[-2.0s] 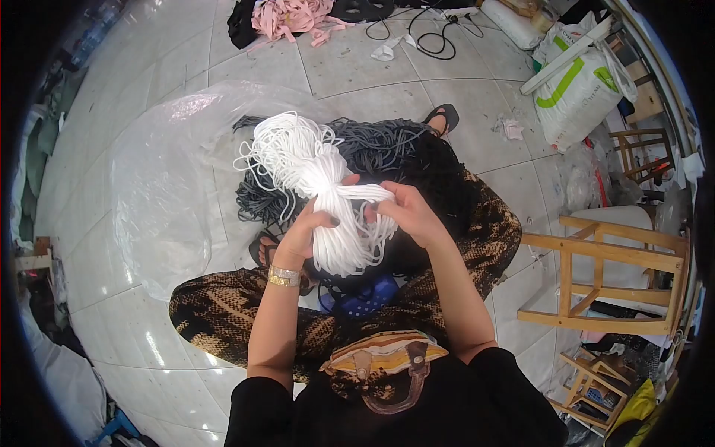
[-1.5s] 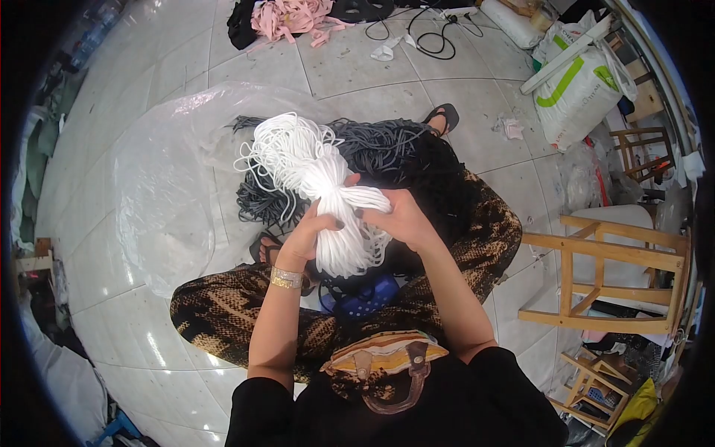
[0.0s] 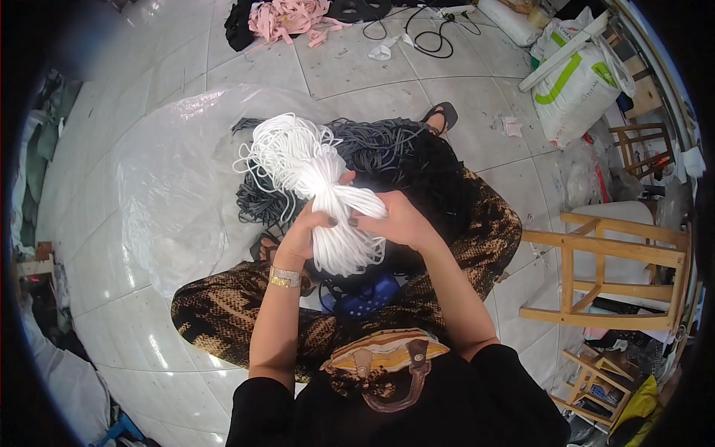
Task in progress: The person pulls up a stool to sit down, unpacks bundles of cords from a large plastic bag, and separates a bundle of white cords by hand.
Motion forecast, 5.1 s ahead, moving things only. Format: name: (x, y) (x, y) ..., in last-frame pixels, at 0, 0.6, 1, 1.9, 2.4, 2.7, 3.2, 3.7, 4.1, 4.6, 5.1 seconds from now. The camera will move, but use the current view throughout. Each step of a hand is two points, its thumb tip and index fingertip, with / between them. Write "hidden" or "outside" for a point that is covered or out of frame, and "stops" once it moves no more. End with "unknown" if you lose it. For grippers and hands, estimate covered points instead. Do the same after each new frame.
right hand: (359, 221)/(357, 217) (373, 207)/(363, 203) (364, 223)/(364, 218) (372, 212)/(366, 207) (364, 212)/(359, 208) (368, 212)/(362, 204) (369, 210)/(359, 202) (367, 207)/(356, 200) (358, 210)/(351, 201) (361, 216)/(353, 209) (366, 212)/(357, 208)

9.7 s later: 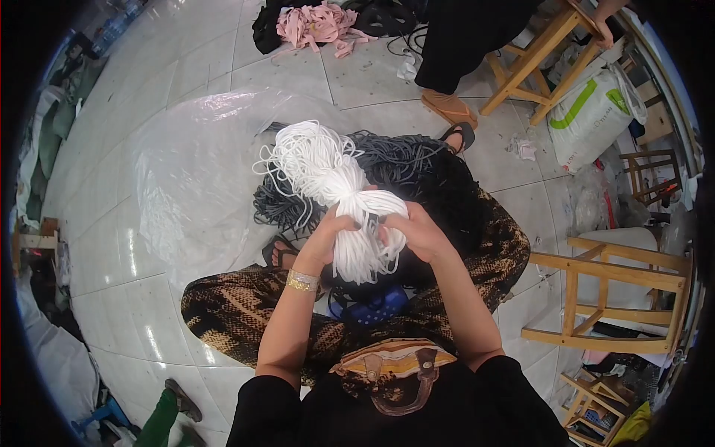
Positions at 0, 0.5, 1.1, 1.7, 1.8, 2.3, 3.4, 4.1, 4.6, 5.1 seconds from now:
bundle of white cords: (346, 196) (348, 197) (348, 198) (351, 184) (355, 164) (352, 144) (335, 147) (338, 145) stops
left hand: (354, 228)/(374, 191) (354, 229)/(372, 195) (362, 223)/(376, 192) (361, 193)/(376, 172) (365, 170)/(380, 153) (359, 158)/(373, 138) (333, 159)/(352, 141) (335, 155)/(347, 136) (339, 159)/(351, 140) (342, 161)/(360, 146)
right hand: (382, 222)/(372, 217) (381, 217)/(372, 210) (380, 222)/(373, 215) (387, 192)/(382, 183) (392, 175)/(390, 160) (400, 148)/(392, 146) (378, 159)/(370, 148) (377, 157)/(367, 149) (371, 158)/(368, 148) (387, 148)/(377, 136)

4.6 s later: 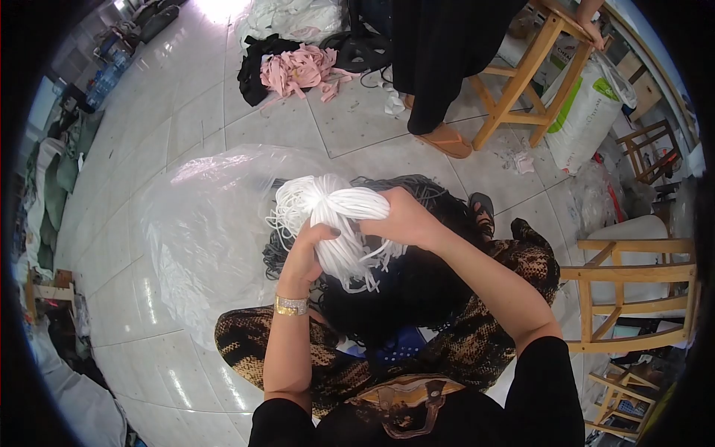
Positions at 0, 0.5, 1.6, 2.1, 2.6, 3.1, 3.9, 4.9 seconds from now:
right hand: (361, 227)/(359, 213) (375, 214)/(365, 200) (367, 229)/(371, 219) (358, 232)/(353, 221) (357, 227)/(356, 221) (370, 217)/(366, 216) (368, 226)/(362, 218) (367, 229)/(366, 221)

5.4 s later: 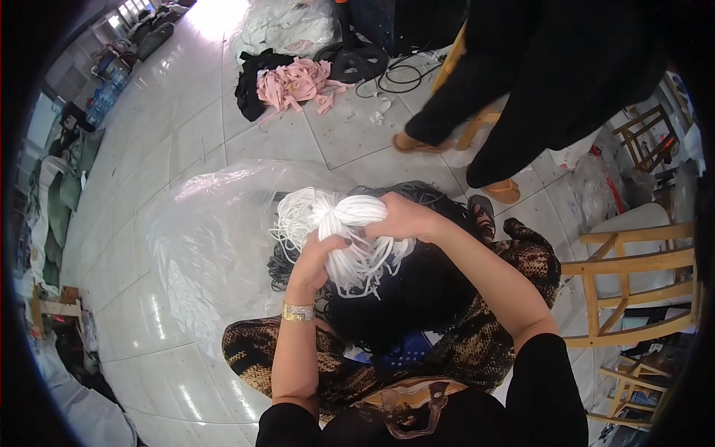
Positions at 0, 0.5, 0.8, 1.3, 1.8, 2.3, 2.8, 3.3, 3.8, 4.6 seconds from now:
bundle of white cords: (335, 226) (314, 221) (314, 220) (322, 223) (320, 219) (319, 210) (273, 221) (298, 218) (298, 216) (306, 219)
left hand: (345, 241)/(352, 221) (347, 228)/(348, 216) (340, 231)/(344, 218) (328, 239)/(340, 228) (331, 236)/(339, 226) (350, 239)/(342, 215) (273, 211)/(265, 188) (314, 223)/(313, 214) (321, 227)/(316, 213) (330, 231)/(328, 213)
right hand: (367, 236)/(366, 226) (358, 235)/(354, 220) (356, 232)/(353, 216) (359, 228)/(358, 221) (354, 243)/(356, 236) (378, 227)/(371, 208) (367, 289)/(351, 255) (339, 230)/(340, 220) (348, 226)/(347, 221) (360, 217)/(360, 213)

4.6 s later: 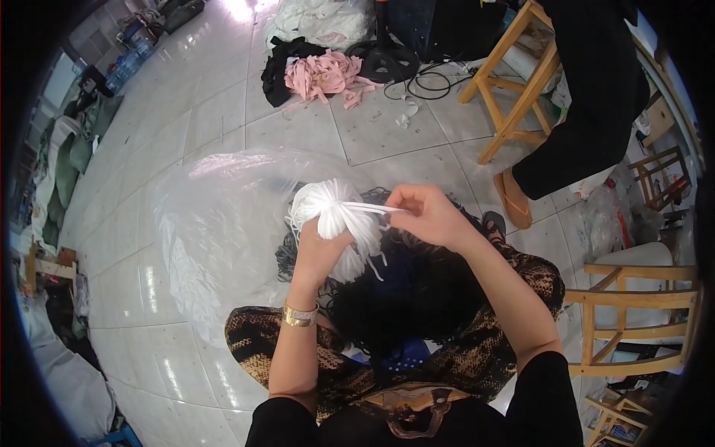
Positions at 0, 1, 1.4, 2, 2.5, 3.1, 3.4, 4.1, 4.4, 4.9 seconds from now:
left hand: (356, 230)/(355, 211) (359, 233)/(362, 221) stops
right hand: (390, 221)/(390, 216) (383, 230)/(382, 228) (381, 233)/(380, 228) (381, 231)/(378, 227) (379, 235)/(375, 229) (383, 230)/(380, 225) (388, 224)/(383, 223) (383, 227)/(379, 222) stops

